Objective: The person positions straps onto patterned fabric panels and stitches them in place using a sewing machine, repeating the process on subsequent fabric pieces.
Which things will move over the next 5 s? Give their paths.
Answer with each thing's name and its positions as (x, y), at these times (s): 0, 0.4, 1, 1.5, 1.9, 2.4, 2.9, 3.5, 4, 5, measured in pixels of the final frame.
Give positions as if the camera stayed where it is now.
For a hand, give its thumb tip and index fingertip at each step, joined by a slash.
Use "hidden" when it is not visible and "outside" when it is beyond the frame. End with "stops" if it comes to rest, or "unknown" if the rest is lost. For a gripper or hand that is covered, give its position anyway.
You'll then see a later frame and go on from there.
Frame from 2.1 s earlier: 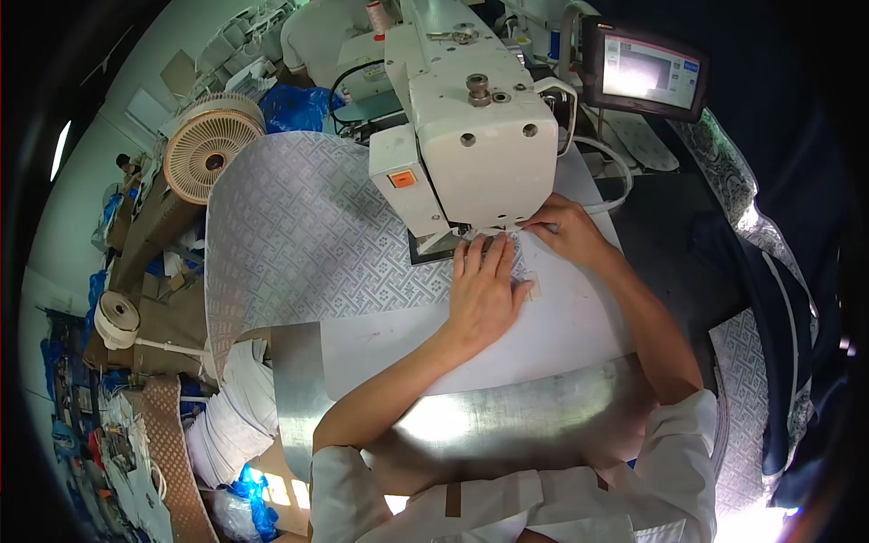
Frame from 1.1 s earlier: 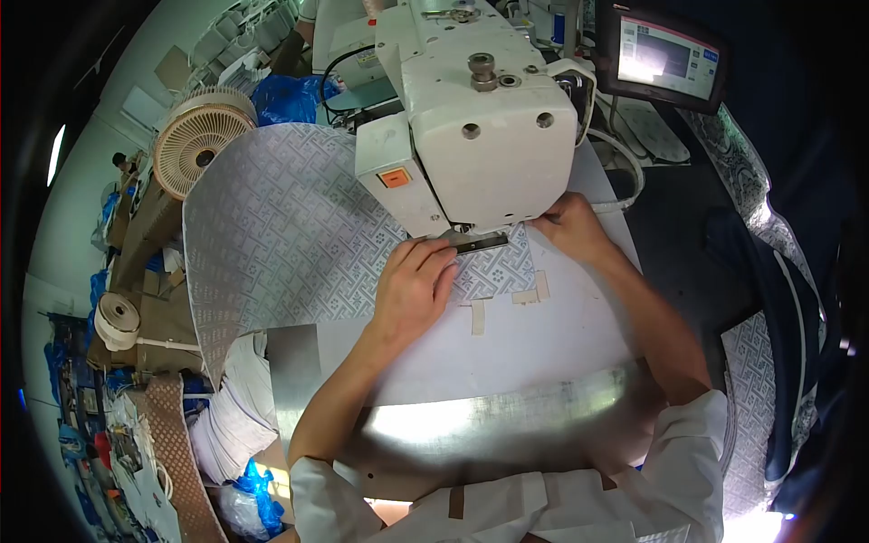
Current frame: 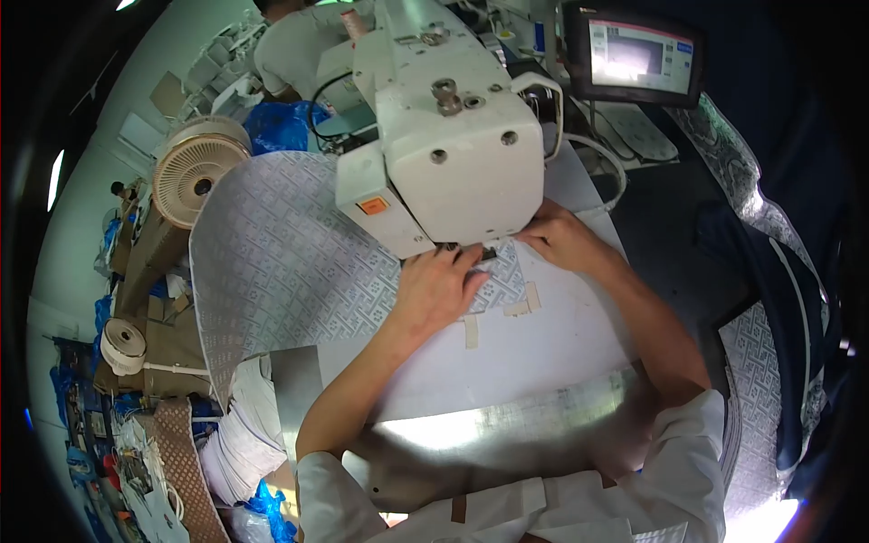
left hand: (483, 279)/(478, 248) (477, 275)/(475, 245) (449, 270)/(453, 261) (456, 274)/(456, 252) (458, 275)/(455, 252) (487, 278)/(482, 243) (470, 271)/(457, 255) (462, 276)/(460, 260) stops
right hand: (520, 238)/(510, 231) (518, 239)/(510, 235) (520, 238)/(514, 234) (517, 237)/(507, 233) (522, 237)/(511, 234) (516, 242)/(502, 240) (499, 241)/(498, 219) (515, 237)/(505, 235) (519, 238)/(505, 235) (523, 237)/(508, 237)

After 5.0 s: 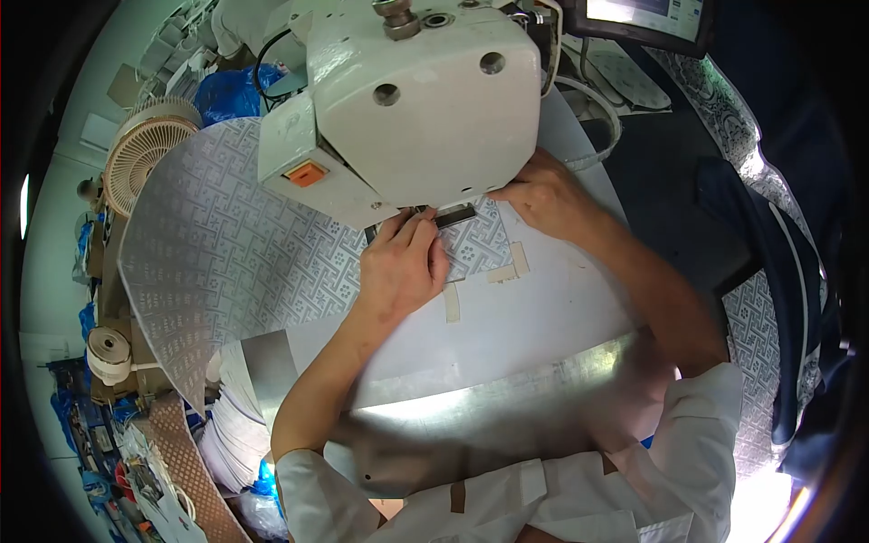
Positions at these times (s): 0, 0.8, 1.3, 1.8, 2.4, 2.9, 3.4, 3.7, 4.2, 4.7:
silver patterned fabric panel: (265, 244) (260, 247) (241, 247) (264, 239) (257, 235) (256, 239) (259, 229) (271, 291) (333, 371) (346, 378)
white handle strap: (615, 128) (617, 126) (621, 127) (618, 125) (628, 148) stops
left hand: (433, 241)/(431, 224) (431, 246)/(427, 229) (421, 257)/(412, 241) (418, 256)/(408, 240) (351, 318)/(333, 274) (356, 314)/(337, 268) (295, 290)/(312, 258) (324, 361)/(339, 329) (323, 341)/(304, 294) (344, 293)/(328, 255)
right hand: (507, 192)/(490, 192) (505, 193)/(490, 195) (510, 194)/(493, 196) (514, 195)/(493, 198) outside unknown

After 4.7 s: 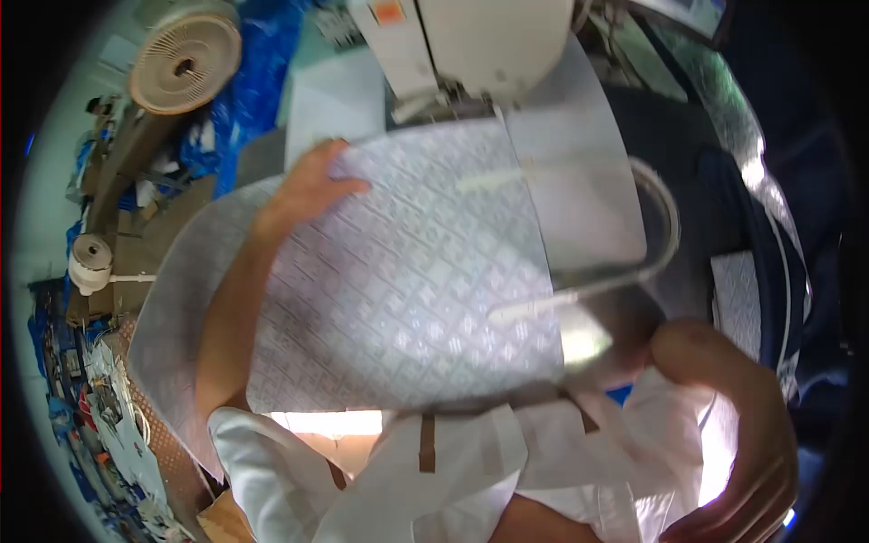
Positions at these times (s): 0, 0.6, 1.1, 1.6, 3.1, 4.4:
silver patterned fabric panel: (346, 278) (354, 292) (270, 233) (232, 266) (397, 190) (387, 183)
left hand: (363, 190)/(355, 153) (343, 200)/(333, 166) (156, 228)/(149, 210) (142, 303)/(137, 302) (352, 100)/(337, 94) (323, 97)/(322, 85)
right hand: outside (688, 533)/(672, 536) (521, 523)/(477, 529) (334, 263)/(293, 216) (509, 119)/(515, 122) (505, 88)/(499, 54)

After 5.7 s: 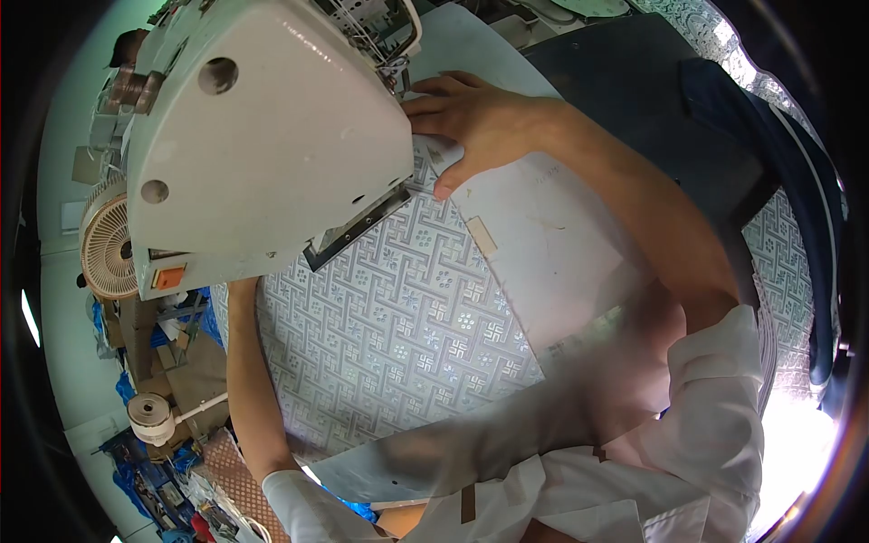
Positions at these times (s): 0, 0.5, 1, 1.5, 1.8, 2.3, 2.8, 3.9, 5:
silver patterned fabric panel: (373, 333) (371, 333) (364, 330) (356, 330) (350, 333) (347, 328) (368, 304) (304, 366) (304, 366)
white handle strap: hidden hidden hidden hidden hidden hidden hidden (609, 369) (654, 363)
left hand: (261, 242)/(251, 225) (263, 242)/(253, 228) (241, 308)/(223, 290) (239, 315)/(223, 290) (231, 303)/(217, 280) (230, 303)/(218, 281) (314, 285)/(286, 256) (407, 381)/(430, 325) (428, 322)/(435, 297)

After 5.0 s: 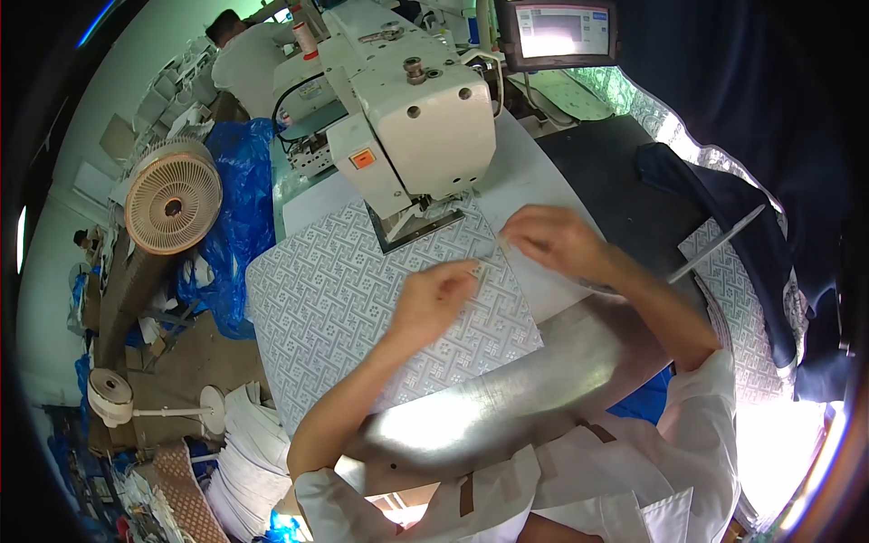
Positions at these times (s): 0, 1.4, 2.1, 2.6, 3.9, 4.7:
silver patterned fabric panel: (360, 312) (399, 305) (406, 304) (372, 307) (366, 306) (362, 301)
white handle strap: (618, 289) (624, 214) (593, 179) (571, 171) (570, 166) (564, 166)
left hand: (467, 285)/(473, 272) (407, 226)/(393, 213) (424, 226)/(432, 213) (426, 233)/(433, 212) (419, 233)/(430, 213) (434, 237)/(445, 225)
right hand: (515, 241)/(508, 234) (493, 202)/(481, 199) (474, 201)/(466, 200) (472, 201)/(466, 196) (478, 194)/(472, 175) (485, 196)/(468, 195)

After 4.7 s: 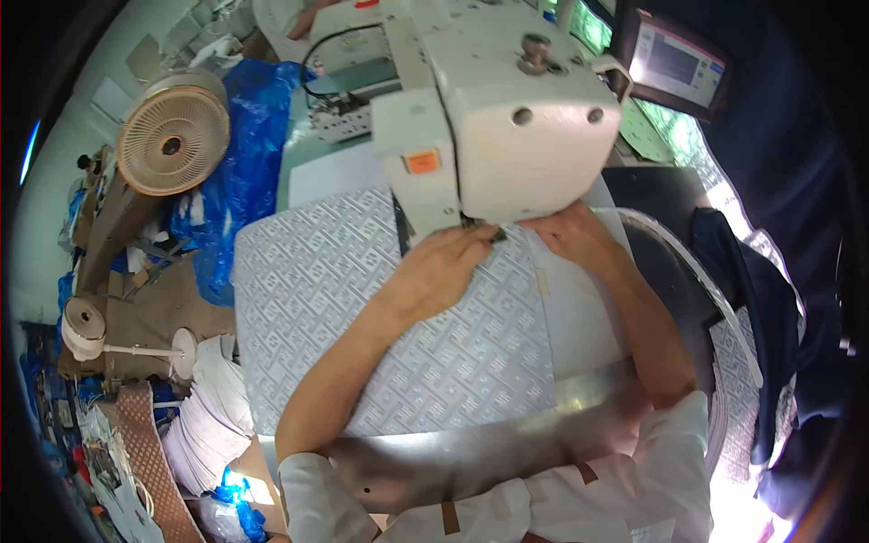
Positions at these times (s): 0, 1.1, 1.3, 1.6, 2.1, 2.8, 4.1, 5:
silver patterned fabric panel: (367, 312) (341, 320) (341, 318) (350, 315) (373, 325) (453, 350) stops
white handle strap: (638, 220) (637, 219) (639, 219) (644, 222) (652, 224) (672, 234) (710, 246) (710, 246)
small metal bobbin: hidden hidden hidden hidden hidden hidden outside (695, 325)
left hand: (469, 259)/(485, 248) (464, 263)/(467, 246) (466, 261)/(467, 246) (468, 256)/(464, 245) (442, 311)/(445, 286) outside outside (660, 327)/(686, 300)
right hand: (536, 222)/(518, 217) (536, 226)/(515, 221) (534, 228)/(518, 223) (537, 230)/(518, 223) (534, 235)/(523, 230) (535, 233)/(521, 225) (594, 418)/(591, 395) (607, 418)/(599, 398)

